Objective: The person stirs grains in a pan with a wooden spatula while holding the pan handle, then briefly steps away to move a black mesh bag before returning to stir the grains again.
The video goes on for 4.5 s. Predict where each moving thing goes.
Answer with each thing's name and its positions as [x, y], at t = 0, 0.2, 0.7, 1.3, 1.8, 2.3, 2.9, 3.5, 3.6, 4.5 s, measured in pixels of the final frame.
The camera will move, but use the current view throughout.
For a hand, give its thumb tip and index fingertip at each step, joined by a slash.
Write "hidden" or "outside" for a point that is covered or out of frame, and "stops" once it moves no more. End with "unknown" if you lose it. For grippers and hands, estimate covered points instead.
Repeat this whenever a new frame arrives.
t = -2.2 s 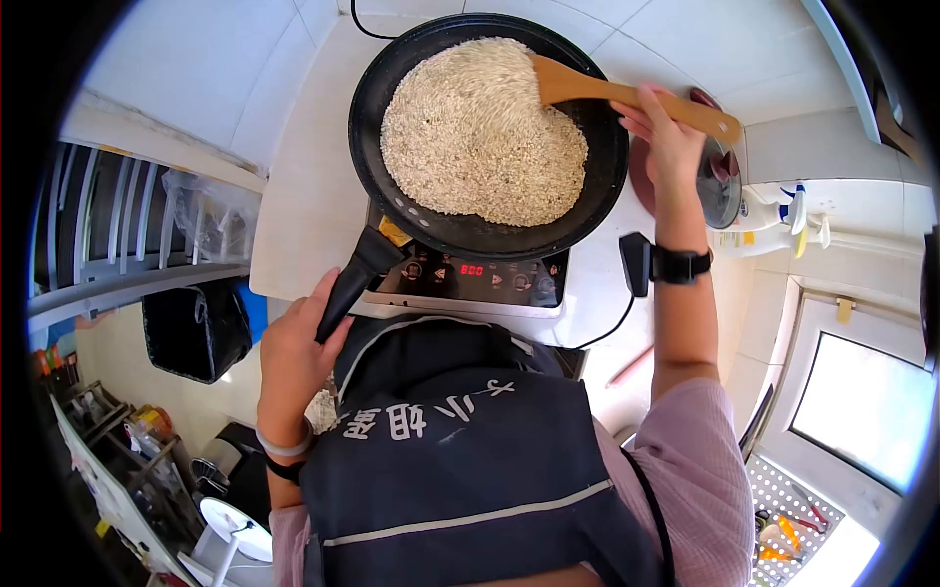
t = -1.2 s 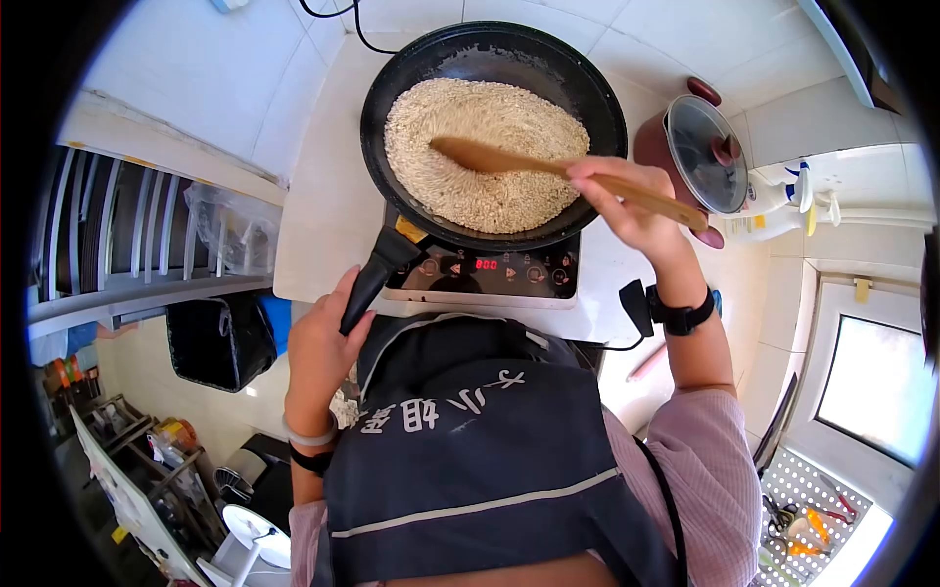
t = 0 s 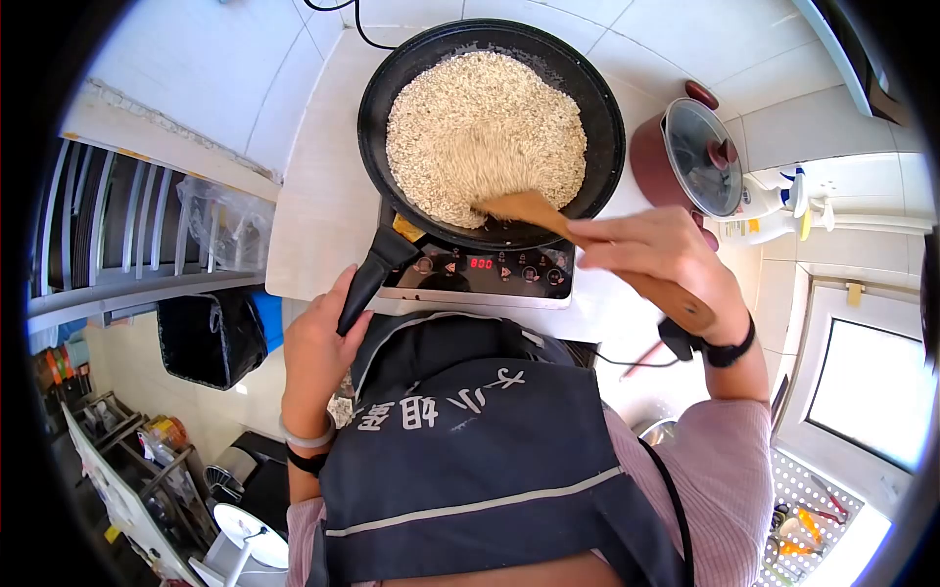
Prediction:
wooden spatula: [587, 239] [568, 146] [666, 161] [541, 167] [538, 175] [619, 101] [654, 243] [562, 114] [600, 116] [635, 150]
right hand: [612, 265]/[598, 252] [581, 176]/[566, 162] [688, 154]/[689, 146] [562, 185]/[558, 171] [556, 187]/[549, 175] [630, 105]/[629, 94] [683, 276]/[680, 259] [574, 137]/[564, 124] [618, 136]/[607, 118] [630, 163]/[630, 144]

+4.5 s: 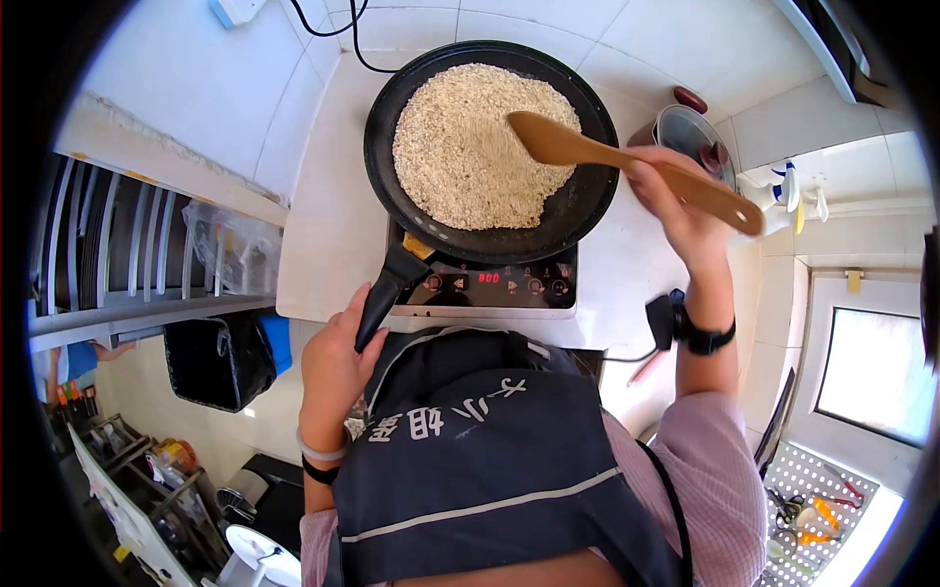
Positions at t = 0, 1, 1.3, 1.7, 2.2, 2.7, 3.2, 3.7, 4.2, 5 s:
wooden spatula: [629, 161] [573, 216] [544, 217] [623, 153] [546, 188] [558, 145] [608, 249] [570, 126] [660, 162] [592, 226]
right hand: [625, 174]/[623, 156] [593, 248]/[591, 237] [565, 234]/[562, 223] [634, 154]/[634, 142] [560, 206]/[558, 194] [568, 155]/[567, 142] [629, 267]/[626, 262] [578, 120]/[577, 113] [675, 154]/[673, 150] [633, 265]/[623, 249]

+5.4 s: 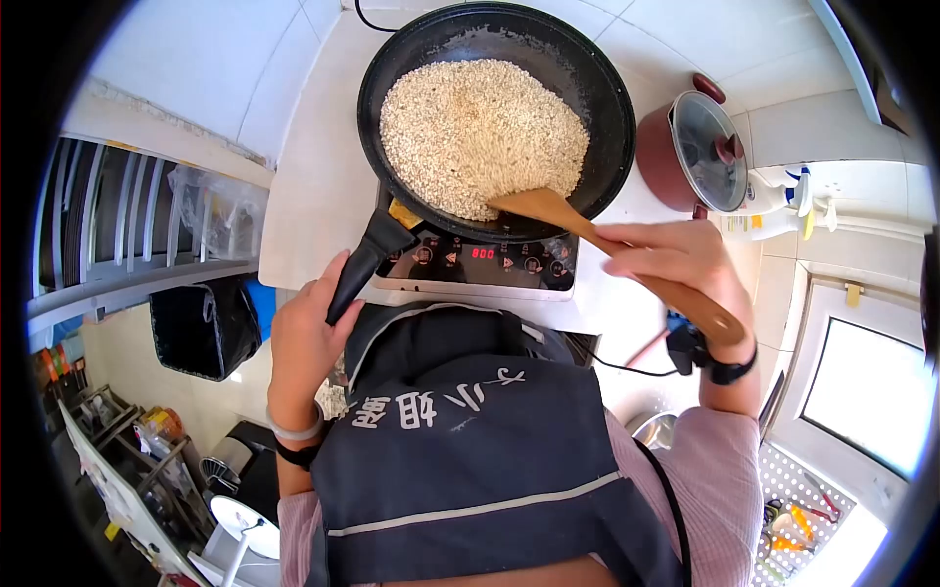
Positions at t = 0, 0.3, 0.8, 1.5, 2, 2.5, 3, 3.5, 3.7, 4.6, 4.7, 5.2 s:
wooden spatula: [605, 244] [576, 108] [667, 133] [564, 169] [646, 167] [601, 186] [617, 185] [687, 231] [692, 238] [586, 215] [551, 222] [641, 121]
left hand: [356, 300]/[344, 246] [354, 302]/[343, 250] [357, 298]/[345, 245] [356, 305]/[344, 249] [353, 314]/[340, 256] [353, 314]/[340, 257] [354, 311]/[340, 255] [352, 334]/[335, 278] [352, 331]/[336, 273] [356, 305]/[341, 251] [353, 307]/[342, 253] [360, 301]/[344, 247]
right hand: [626, 271]/[621, 254] [580, 113]/[576, 101] [685, 147]/[686, 136] [594, 205]/[600, 198] [696, 188]/[693, 178] [652, 187]/[645, 180] [688, 196]/[680, 182] [761, 195]/[756, 182] [763, 191]/[757, 180] [663, 270]/[654, 261] [597, 271]/[585, 253] [677, 132]/[676, 118]

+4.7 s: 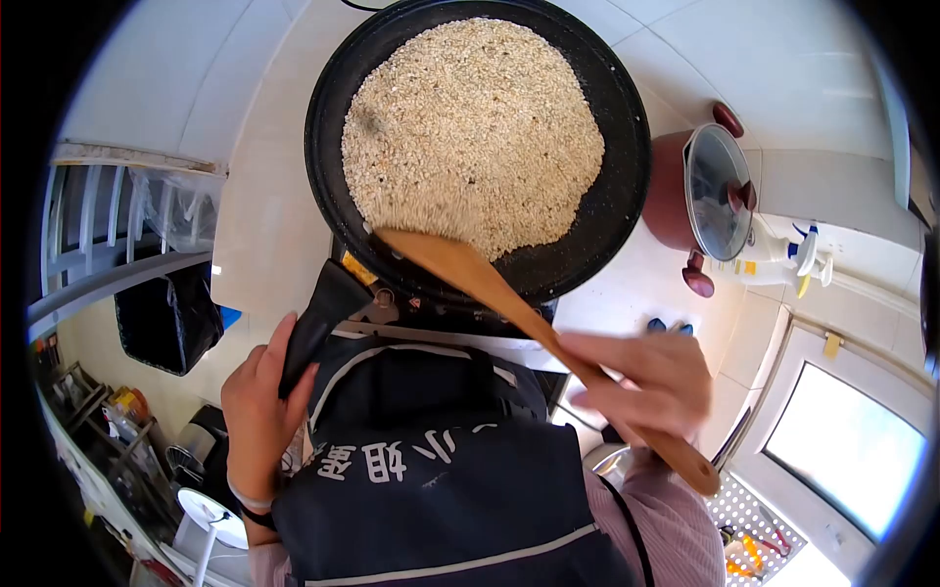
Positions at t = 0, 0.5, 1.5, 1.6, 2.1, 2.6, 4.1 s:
wooden spatula: [538, 329] [669, 187] [592, 272] [631, 306] [592, 212] [649, 202] [586, 305]
right hand: [584, 398]/[574, 380] [711, 213]/[713, 192] [633, 318]/[635, 317] [661, 354]/[666, 341] [612, 225]/[609, 205] [656, 217]/[662, 205] [616, 361]/[612, 350]

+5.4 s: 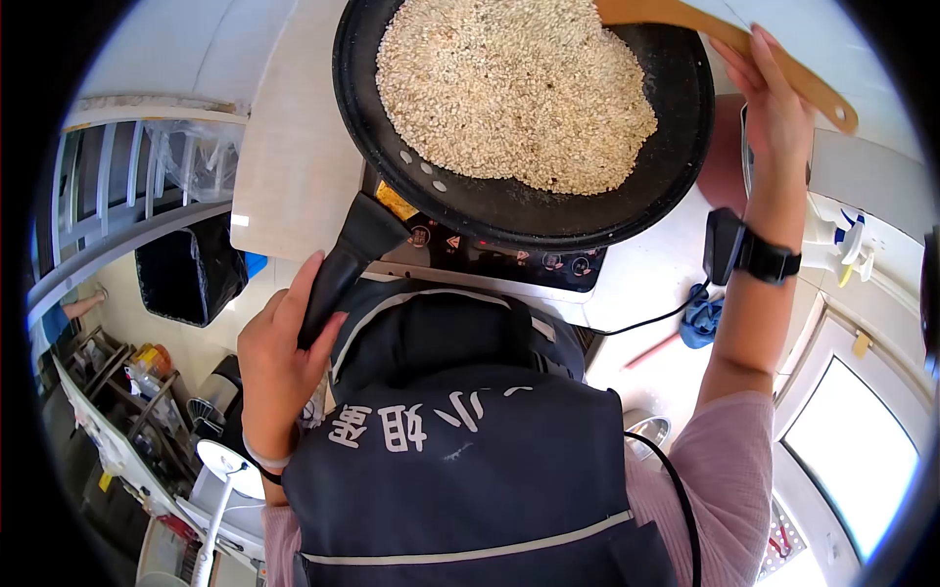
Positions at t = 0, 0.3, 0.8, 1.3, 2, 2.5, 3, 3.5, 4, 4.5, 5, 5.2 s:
wooden spatula: [723, 31] [681, 27] [706, 244] [687, 90] [745, 261] [720, 117] [749, 161] [630, 85] [682, 297] [638, 140] [776, 199] [753, 152]
right hand: [762, 42]/[755, 31] [719, 28]/[701, 7] [796, 368]/[786, 343] [731, 126]/[720, 98] [782, 367]/[787, 360] [733, 152]/[737, 123] [797, 193]/[795, 181] [679, 149]/[670, 135] [730, 395]/[731, 391] [649, 173]/[655, 146] [822, 252]/[826, 237] [787, 167]/[782, 157]

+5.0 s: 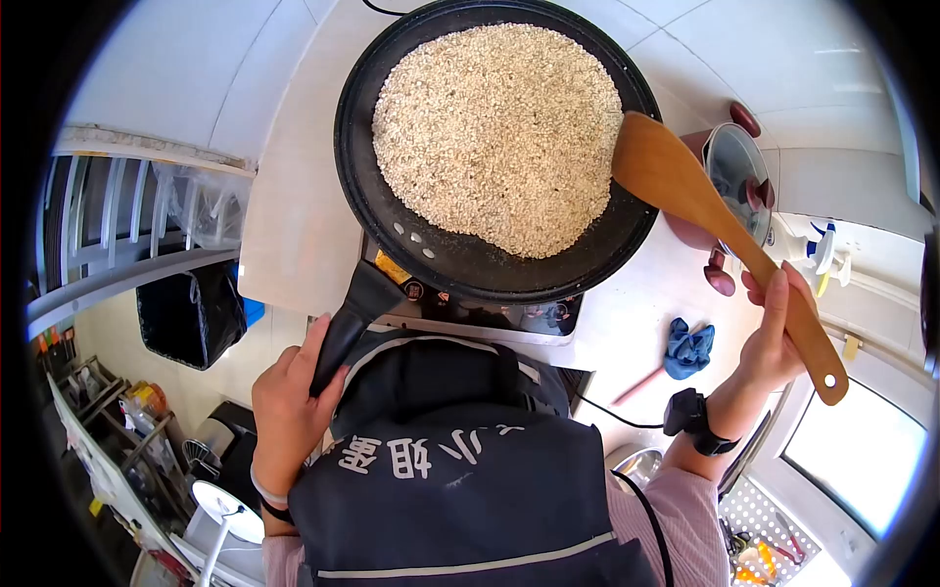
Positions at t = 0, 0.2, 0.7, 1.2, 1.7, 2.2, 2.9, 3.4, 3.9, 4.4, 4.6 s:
wooden spatula: [727, 227] [706, 188] [563, 157] [662, 372] [663, 175] [657, 140] [643, 343] [609, 171] [623, 129] [693, 350] [639, 356]
right hand: [776, 267]/[780, 252] [737, 196]/[734, 187] [613, 200]/[609, 185] [686, 422]/[680, 408] [679, 193]/[688, 177] [682, 131]/[673, 123] [658, 383]/[666, 378] [622, 178]/[618, 162] [626, 154]/[630, 137] [703, 385]/[720, 373] [652, 379]/[655, 372]

